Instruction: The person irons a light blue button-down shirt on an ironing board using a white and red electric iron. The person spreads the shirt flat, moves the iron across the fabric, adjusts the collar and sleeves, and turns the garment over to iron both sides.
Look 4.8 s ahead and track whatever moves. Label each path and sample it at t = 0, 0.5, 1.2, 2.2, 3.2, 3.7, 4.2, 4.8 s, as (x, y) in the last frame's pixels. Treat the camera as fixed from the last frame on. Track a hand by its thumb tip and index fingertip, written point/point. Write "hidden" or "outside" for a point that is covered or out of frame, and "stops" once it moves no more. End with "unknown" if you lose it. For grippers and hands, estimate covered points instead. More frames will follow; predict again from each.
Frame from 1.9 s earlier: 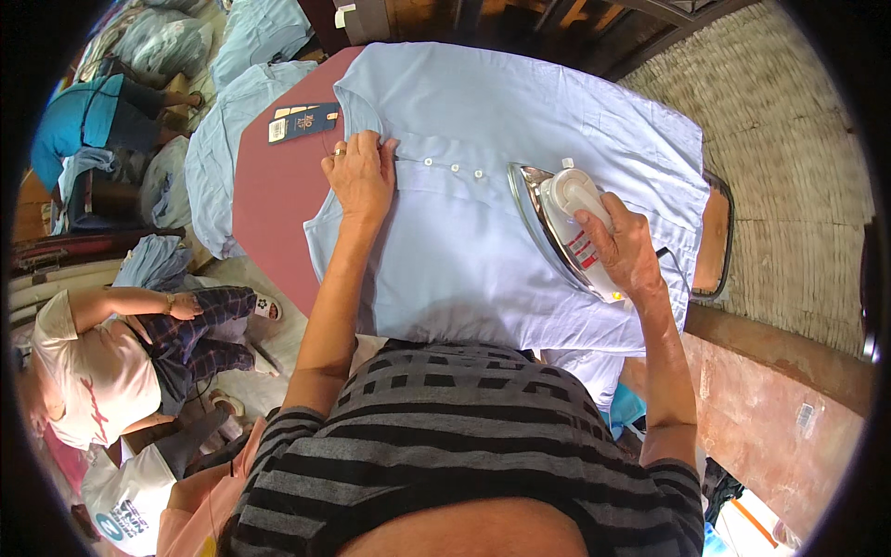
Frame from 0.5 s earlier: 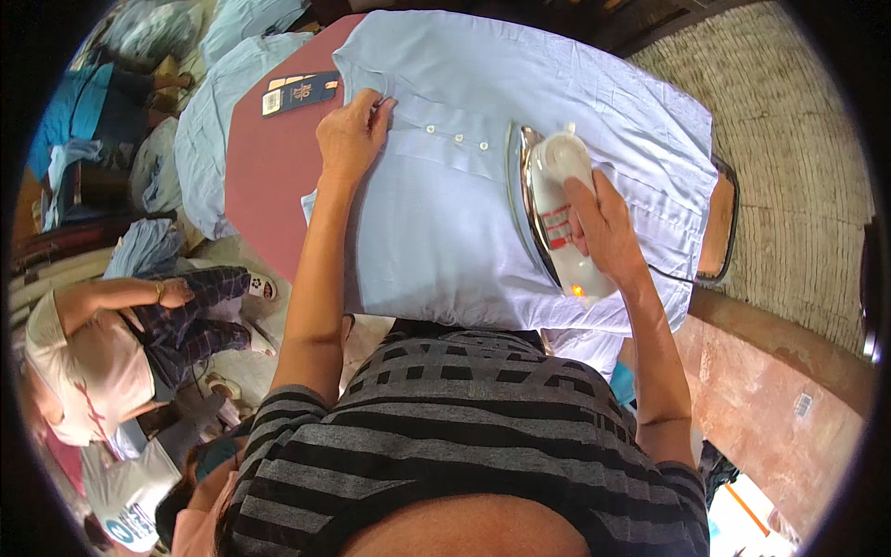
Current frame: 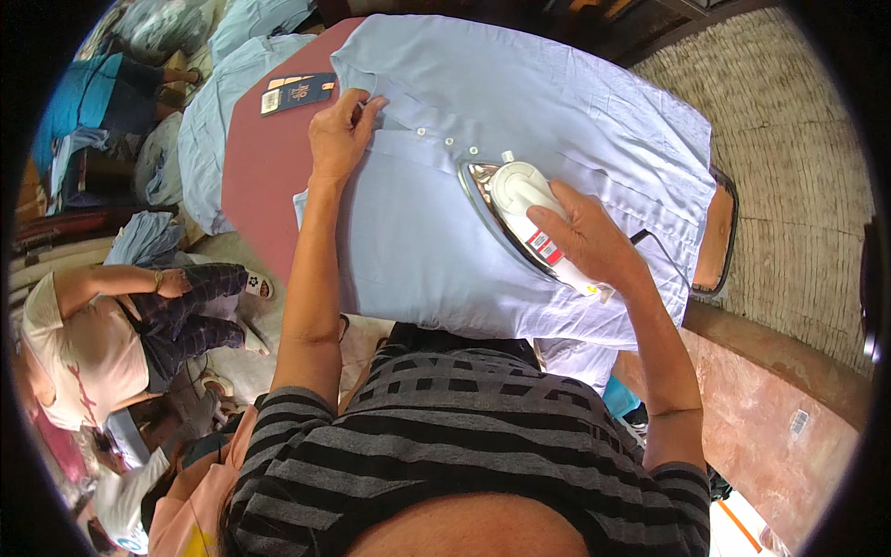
white and red electric iron: (532, 226) (646, 320) (721, 256) (733, 248) stops
light blue buttoned shirt: (494, 174) (519, 189) (519, 189) (476, 204) (704, 348) (672, 439) (640, 415) (635, 406)
left hand: (383, 102)/(367, 104) (478, 200)/(475, 147) (436, 323)/(391, 312) (303, 437)/(269, 380) unknown
right hand: (531, 212)/(543, 214) (686, 309)/(672, 319) (744, 224)/(733, 234) (516, 72)/(534, 33) (785, 470)/(793, 465) (706, 534)/(708, 535) (662, 514)/(665, 514) (687, 469)/(689, 467)

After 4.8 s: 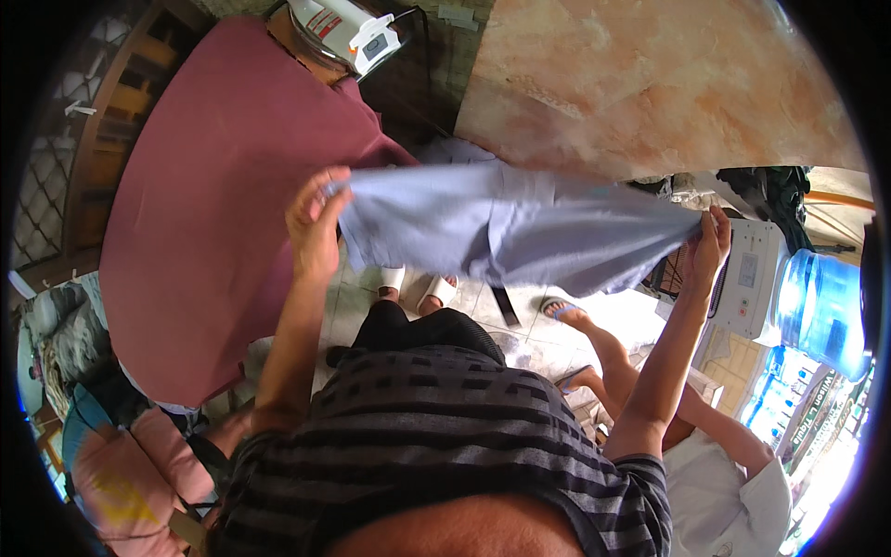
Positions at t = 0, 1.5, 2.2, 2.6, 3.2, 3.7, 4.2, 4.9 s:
light blue buttoned shirt: (508, 227) (470, 196) (456, 222) stops
left hand: (342, 190)/(342, 175) (328, 224)/(328, 224) (345, 252)/(341, 252) (436, 179)/(440, 166) (447, 168)/(452, 164) stops
right hand: (710, 214)/(712, 208) (603, 257)/(605, 253) (553, 280)/(557, 275) (480, 181)/(480, 170) (473, 172)/(473, 170) (472, 171)/(471, 167) (496, 171)/(497, 160) (469, 173)/(468, 167)

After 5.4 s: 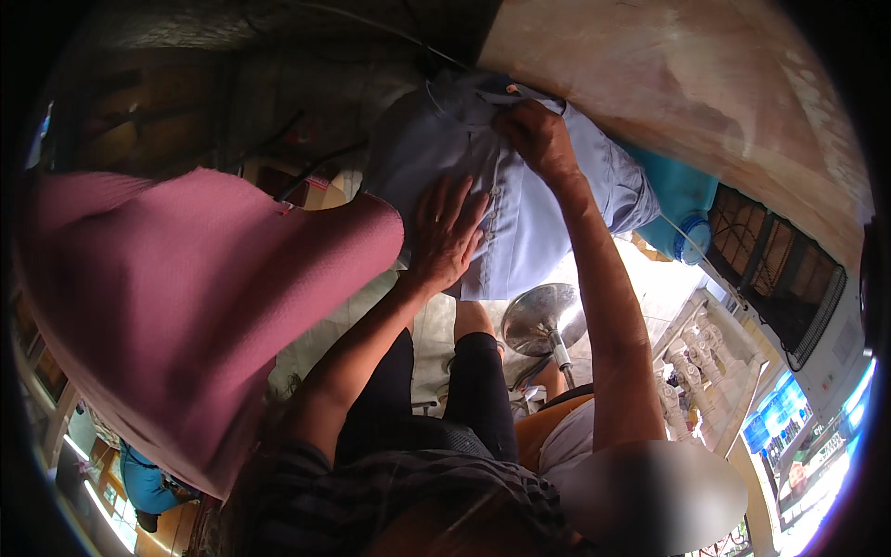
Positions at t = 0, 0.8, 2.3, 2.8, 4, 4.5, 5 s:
light blue buttoned shirt: (504, 192) (495, 197) (424, 241) stops
wrinkled light blue buttoned shirt: hidden hidden (163, 518) (165, 409) (120, 521) (116, 435) (116, 435)
left hand: (479, 235)/(489, 195) (488, 333)/(500, 302) (162, 476)/(158, 478) (210, 427)/(213, 424) unknown
right hand: (501, 124)/(501, 118) (493, 127)/(492, 123) (111, 405)/(99, 417) (90, 428)/(89, 430) unknown

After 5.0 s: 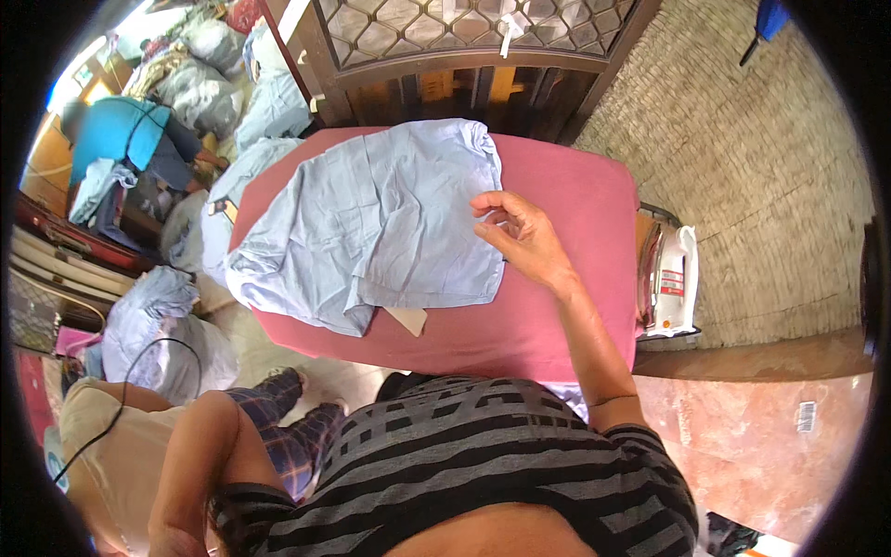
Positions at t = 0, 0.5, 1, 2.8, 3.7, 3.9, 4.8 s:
wrinkled light blue buttoned shirt: (376, 223) (359, 232) (363, 229) hidden (265, 178) (386, 205) (424, 237)
right hand: (478, 230)/(475, 205) (461, 299)/(458, 273) (473, 296)/(474, 277) unknown

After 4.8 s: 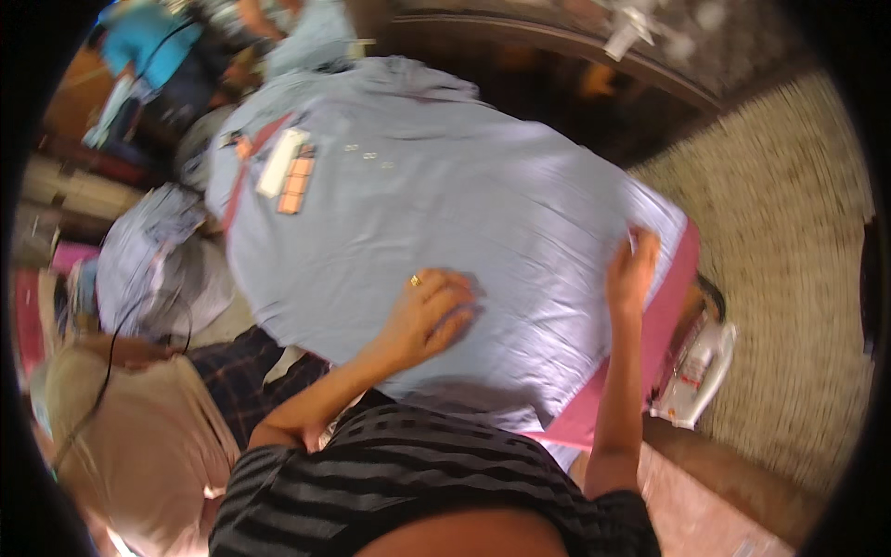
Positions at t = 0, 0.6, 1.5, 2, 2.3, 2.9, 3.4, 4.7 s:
wrinkled light blue buttoned shirt: (459, 244) (411, 236) (463, 248) (447, 242) (477, 246) (493, 242) (494, 249) (446, 265)
left hand: (465, 327)/(471, 299) (294, 182)/(276, 155) (269, 147)/(252, 138) (327, 103)/(316, 91) (334, 95)/(330, 91) (628, 255)/(645, 268) (641, 261)/(657, 262) (528, 288)/(539, 242)
right hand: (623, 242)/(630, 227) (616, 279)/(632, 254) (605, 283)/(625, 261) (656, 234)/(673, 235) (668, 240)/(673, 242) (611, 311)/(618, 319) (623, 313)/(629, 310) (575, 386)/(573, 378)

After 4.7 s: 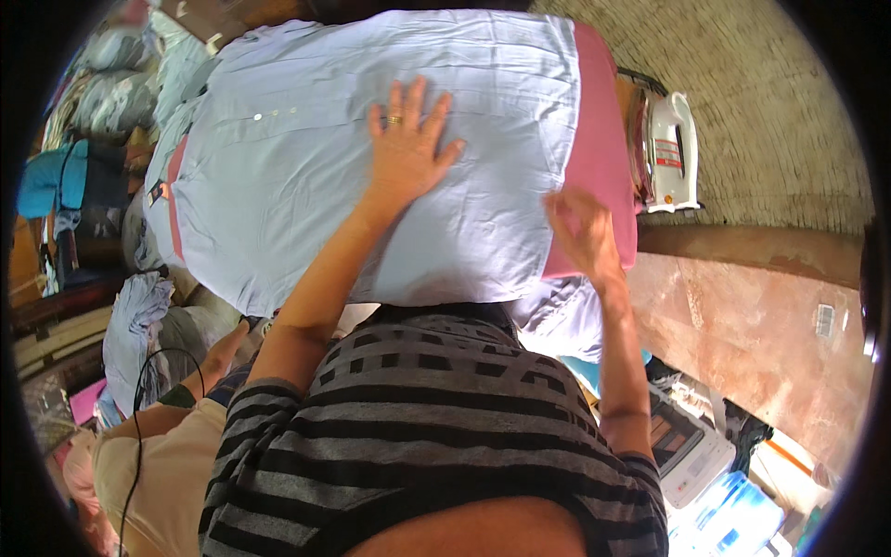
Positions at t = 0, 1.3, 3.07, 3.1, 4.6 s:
white and red electric iron: (665, 153) (665, 153) (603, 150) (597, 144) (549, 100)
wrinkled light blue buttoned shirt: (376, 160) (386, 203) (388, 156) stops
left hand: (462, 144)/(449, 98) (264, 139)/(234, 122) (484, 108)/(478, 78) (472, 104)/(464, 73) (439, 104)/(430, 61)
right hand: (555, 213)/(549, 205) (523, 145)/(531, 115) (613, 118)/(623, 122) (608, 115)/(619, 118) (546, 88)/(555, 77)

